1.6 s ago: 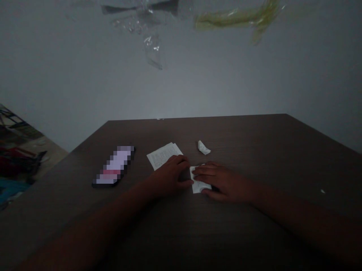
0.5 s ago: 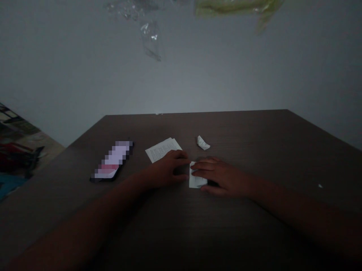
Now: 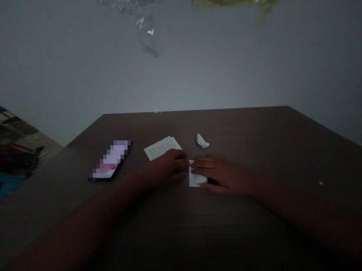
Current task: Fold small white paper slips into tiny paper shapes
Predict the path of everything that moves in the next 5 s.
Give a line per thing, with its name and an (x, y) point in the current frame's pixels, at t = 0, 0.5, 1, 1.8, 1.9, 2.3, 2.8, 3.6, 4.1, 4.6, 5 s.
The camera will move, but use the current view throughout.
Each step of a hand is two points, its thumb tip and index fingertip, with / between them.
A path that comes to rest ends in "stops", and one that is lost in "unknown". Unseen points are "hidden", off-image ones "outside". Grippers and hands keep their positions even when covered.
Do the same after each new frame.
left hand: (185, 176)/(191, 169) (186, 175)/(189, 169) (190, 179)/(189, 169) (190, 178)/(191, 173) (190, 179)/(191, 173) (192, 179)/(191, 170) (190, 179)/(192, 167) (190, 180)/(196, 170) (197, 182)/(197, 171) (197, 181)/(199, 167) (197, 181)/(199, 164)
right hand: (199, 189)/(189, 175) (199, 180)/(188, 176) (199, 181)/(188, 175) (202, 173)/(202, 174) (202, 170)/(204, 173) (205, 178)/(204, 171) (203, 171)/(204, 171) (204, 159)/(203, 161) (206, 172)/(204, 162) (205, 160)/(205, 158) (208, 178)/(205, 164)

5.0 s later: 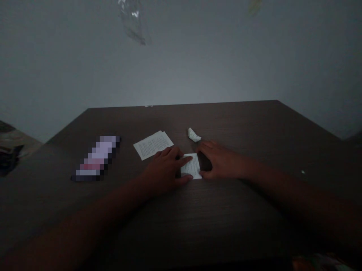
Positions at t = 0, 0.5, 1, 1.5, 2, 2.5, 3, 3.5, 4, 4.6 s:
right hand: (200, 173)/(197, 158) (201, 176)/(197, 158) (198, 155)/(200, 149) (199, 157)/(202, 151) (198, 157)/(202, 151) (201, 172)/(201, 161) (198, 154)/(200, 152) (201, 166)/(202, 157) (200, 180)/(200, 163) (196, 161)/(196, 157)

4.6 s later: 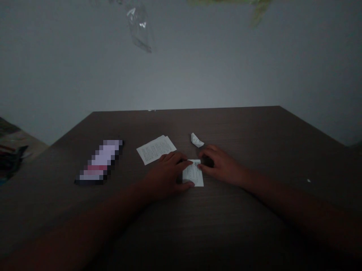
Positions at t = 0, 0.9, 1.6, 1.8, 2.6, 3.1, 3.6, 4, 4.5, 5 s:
left hand: (188, 182)/(193, 166) (186, 177)/(190, 160) (187, 180)/(192, 160) (188, 183)/(192, 159) (183, 172)/(192, 157) (185, 173)/(192, 170) (186, 173)/(190, 176) (186, 173)/(190, 176) (186, 177)/(191, 177) (186, 174)/(193, 172)
right hand: (198, 167)/(199, 162) (198, 166)/(200, 162) (194, 164)/(196, 165) (193, 164)/(195, 159) (197, 168)/(198, 171) (196, 171)/(195, 175) (195, 173)/(193, 175) (196, 175)/(193, 176) (196, 178)/(194, 178) (196, 174)/(194, 175)

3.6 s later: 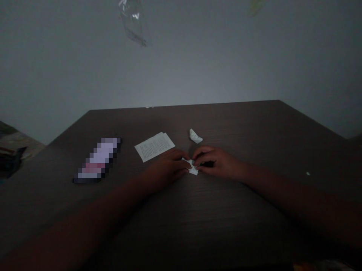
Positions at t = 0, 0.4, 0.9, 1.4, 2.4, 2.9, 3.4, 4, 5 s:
right hand: (194, 169)/(193, 171) (195, 171)/(192, 172) (195, 174)/(194, 174) (195, 170)/(194, 171) (197, 166)/(193, 169) (195, 166)/(193, 168) (192, 165)/(192, 167) (194, 169)/(193, 167) (194, 160)/(194, 162)

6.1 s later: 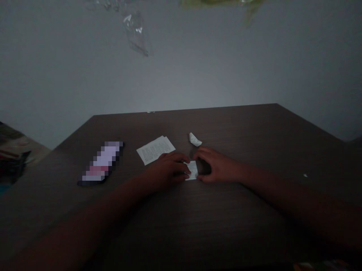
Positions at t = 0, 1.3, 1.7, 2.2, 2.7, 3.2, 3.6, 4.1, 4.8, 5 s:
right hand: (198, 178)/(192, 164) (198, 175)/(195, 163) (198, 177)/(197, 164) (194, 166)/(197, 160) (197, 170)/(197, 164) (201, 177)/(199, 166) (200, 174)/(198, 164) (197, 163)/(198, 160) (194, 163)/(194, 162) (192, 172)/(191, 165)

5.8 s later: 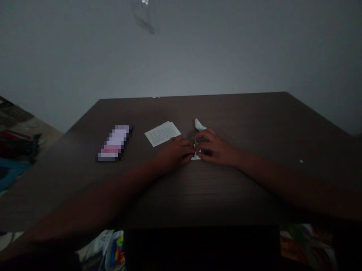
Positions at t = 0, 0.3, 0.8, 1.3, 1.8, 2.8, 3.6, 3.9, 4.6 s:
left hand: (190, 155)/(193, 156) (188, 153)/(194, 158) (186, 154)/(189, 154) (191, 156)/(189, 155) (187, 158)/(190, 155) (190, 166)/(194, 160) (187, 163)/(191, 158) (188, 164)/(191, 158) (184, 158)/(187, 158)
right hand: (197, 153)/(195, 154) (198, 154)/(192, 152) (203, 156)/(200, 157) (199, 153)/(199, 156) (195, 151)/(198, 151) (197, 149)/(201, 148) (201, 155)/(193, 152) (202, 156)/(192, 152) (202, 156)/(190, 151)

